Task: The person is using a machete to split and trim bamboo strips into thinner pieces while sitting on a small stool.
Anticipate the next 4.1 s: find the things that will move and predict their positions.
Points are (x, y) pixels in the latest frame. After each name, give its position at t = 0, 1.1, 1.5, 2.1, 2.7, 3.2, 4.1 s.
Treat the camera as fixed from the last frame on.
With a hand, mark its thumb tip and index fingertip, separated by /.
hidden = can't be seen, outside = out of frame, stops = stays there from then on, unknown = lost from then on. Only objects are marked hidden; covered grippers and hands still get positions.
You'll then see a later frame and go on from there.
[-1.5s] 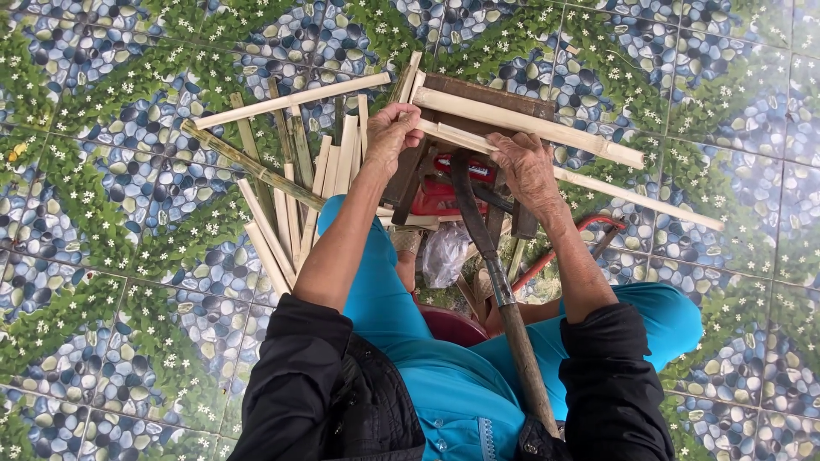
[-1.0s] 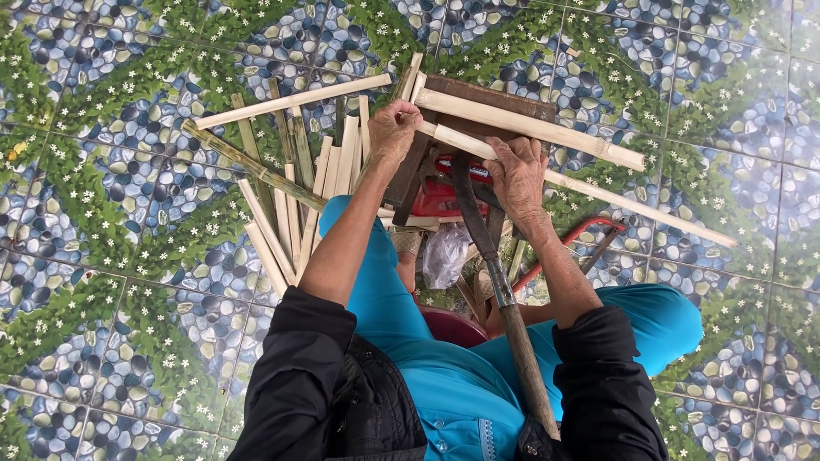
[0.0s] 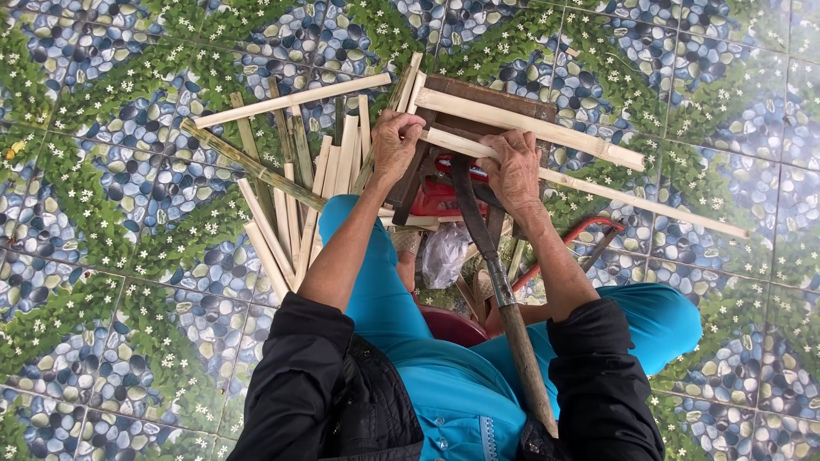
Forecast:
left hand: (419, 129)/(423, 124) (423, 140)/(427, 131) (423, 139)/(426, 129) (422, 138)/(426, 129) (423, 138)/(427, 129) (422, 138)/(427, 128) (436, 135)/(434, 127)
right hand: (477, 163)/(483, 140) (487, 145)/(477, 136) (476, 146)/(476, 135) (469, 152)/(472, 133) stops

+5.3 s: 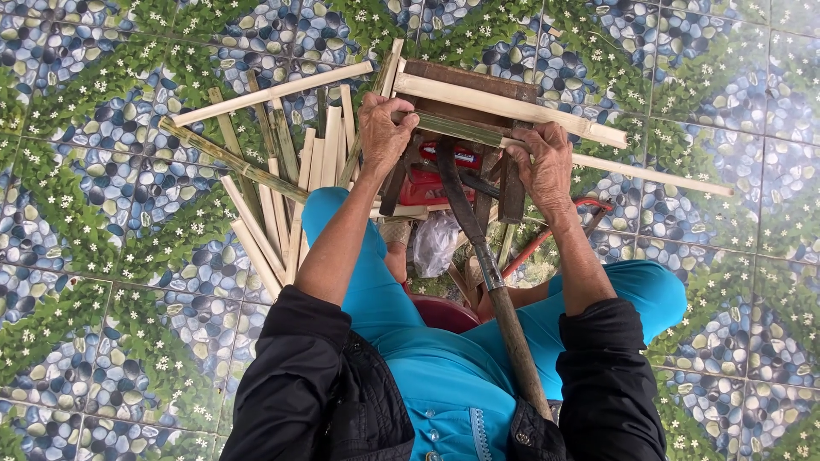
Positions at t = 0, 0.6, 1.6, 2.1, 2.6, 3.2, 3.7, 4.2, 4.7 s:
left hand: (415, 119)/(411, 112) (413, 117)/(409, 112) (413, 118)/(408, 112) (410, 120)/(400, 109) (397, 116)/(394, 109) (405, 125)/(403, 113) (418, 126)/(420, 112) (435, 136)/(439, 121) (433, 130)/(439, 118)
right hand: (508, 147)/(516, 134) (506, 143)/(511, 135) (479, 144)/(484, 123) (479, 146)/(481, 124) (480, 148)/(481, 125) (479, 146)/(483, 125) (479, 147)/(483, 125) (478, 147)/(483, 124) (488, 147)/(488, 123)

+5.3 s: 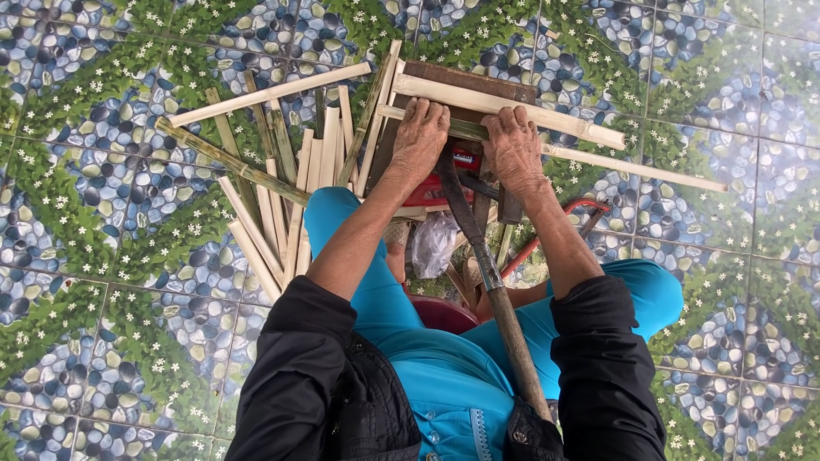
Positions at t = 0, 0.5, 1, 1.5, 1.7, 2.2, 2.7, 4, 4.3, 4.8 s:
long thin pale bamboo strip: (552, 150) (554, 150) (553, 151) (560, 146) (564, 145) (576, 100) (563, 111) (563, 100) (563, 103) (562, 108)
short green bamboo piece: (461, 128) (462, 130) (461, 128) (466, 127) (470, 121) (482, 85) (474, 94) (476, 86) stops
wide bamboo slat, pale inside and green outside: (509, 110) (510, 109) (509, 112) (523, 90) (544, 74) (593, 96) (554, 138) (573, 109) (565, 114) (568, 119)
left hand: (440, 126)/(443, 112) (441, 124)/(443, 116) (443, 129)/(446, 117) (441, 123)/(446, 115) (440, 117)/(453, 109) (458, 77)/(468, 74) (454, 99)/(467, 81) (457, 88)/(464, 73) stops
right hand: (485, 148)/(487, 126) (509, 115)/(513, 102) (504, 126)/(512, 103) (529, 103)/(533, 77) (546, 83)/(559, 44) (579, 105)/(614, 66) (528, 135)/(551, 104) (564, 124)/(575, 102) (548, 115)/(560, 97) (550, 119)/(563, 106)

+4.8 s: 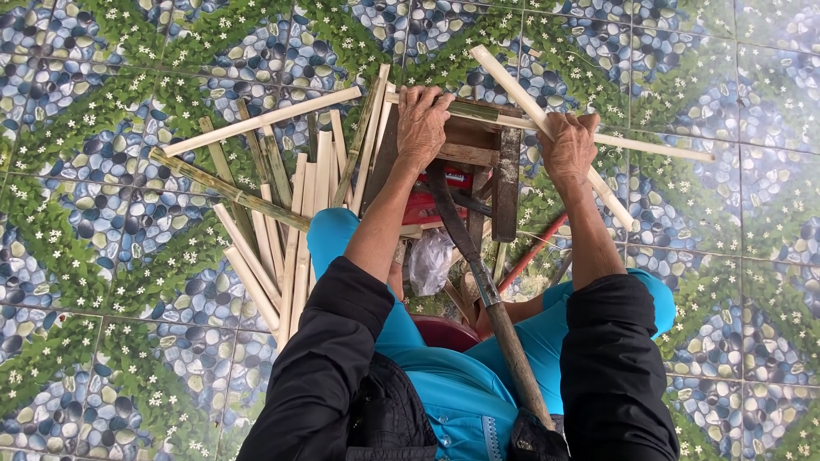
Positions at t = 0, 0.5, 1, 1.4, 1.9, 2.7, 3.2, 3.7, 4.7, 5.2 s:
wide bamboo slat, pale inside and green outside: (555, 137) (554, 139) (554, 138) (554, 139) (554, 139) (558, 137) (560, 139) (544, 157) (440, 172) (413, 180)
left hand: (446, 112)/(450, 96) (449, 114)/(455, 98) (453, 117)/(458, 101) (454, 117)/(460, 100) (453, 115)/(460, 101) (457, 117)/(459, 88) (467, 115)/(448, 73) (476, 125)/(472, 116) (408, 139)/(407, 149) (356, 150)/(357, 163)
right hand: (537, 137)/(549, 124) (538, 138)/(548, 126) (539, 139)/(546, 122) (540, 140)/(548, 122) (540, 140)/(547, 122) (546, 140)/(553, 125) (548, 145)/(557, 126) (534, 162)/(545, 144) (523, 250)/(510, 232) (542, 227)/(516, 208)

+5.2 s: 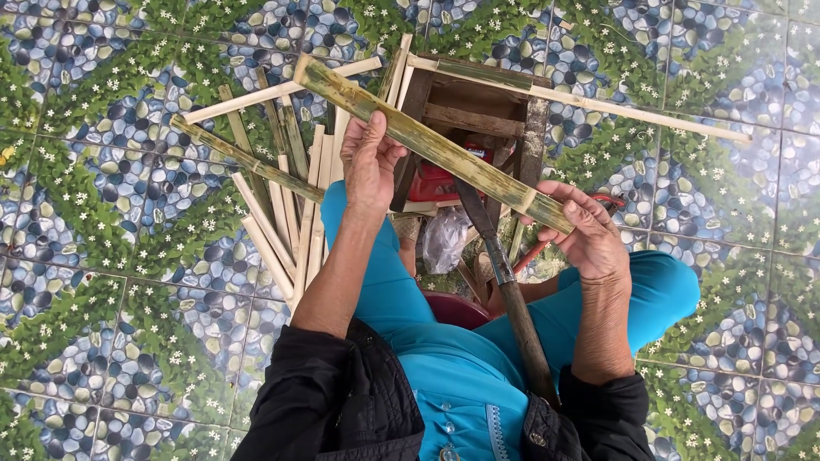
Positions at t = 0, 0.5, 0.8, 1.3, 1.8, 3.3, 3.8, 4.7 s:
wide bamboo slat, pale inside and green outside: (436, 149) (424, 154) (428, 163) (447, 165) (398, 161) (401, 171) (357, 159) (355, 168)
left hand: (378, 115)/(379, 129) (356, 132)/(359, 134) (371, 159)/(371, 149) (397, 178)/(409, 153) (377, 165)/(371, 134) (390, 180)/(402, 172) (319, 137)/(320, 126) (303, 144)/(294, 141)
right hand: (568, 203)/(541, 183) (581, 191)/(540, 180) (573, 191)/(549, 178) (584, 202)/(564, 191) (508, 238)/(500, 219) (441, 278)/(429, 272) (489, 263)/(469, 246) (517, 253)/(492, 233)

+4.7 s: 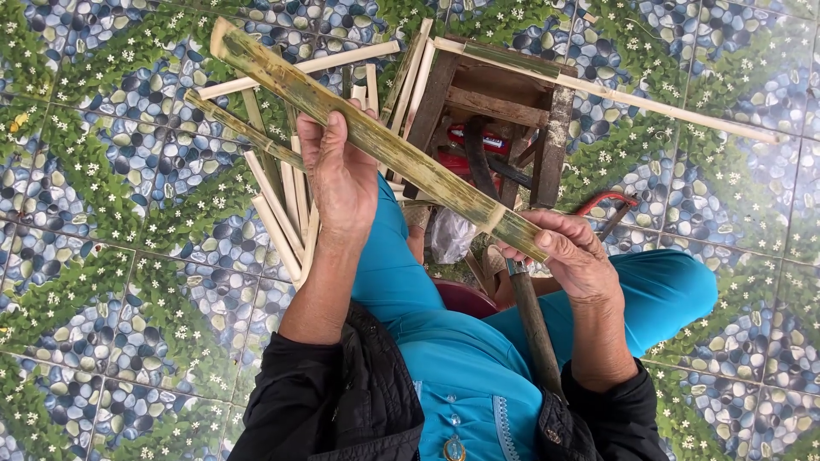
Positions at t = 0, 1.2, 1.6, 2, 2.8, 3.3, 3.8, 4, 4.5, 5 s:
wide bamboo slat, pale inside and green outside: (381, 143) (373, 156) (422, 185) (455, 195) (530, 205) (513, 168) (409, 106) (413, 103) (421, 72) (423, 72)
left hand: (330, 117)/(321, 113) (356, 143)/(348, 120) (342, 161)/(356, 121) (331, 172)/(378, 129) (394, 246)/(396, 249) (453, 243)/(445, 212) (416, 144)/(396, 113) (417, 131)/(401, 104) (428, 98)/(410, 87) (432, 88)/(416, 76)
right hand: (539, 239)/(513, 219) (501, 235)/(494, 220) (535, 229)/(529, 215) (565, 226)/(561, 212) (683, 154)/(693, 146) (580, 74)/(590, 63) (558, 155)/(551, 147) (567, 173)/(563, 163) (564, 179)/(562, 165) (562, 181)/(559, 169)

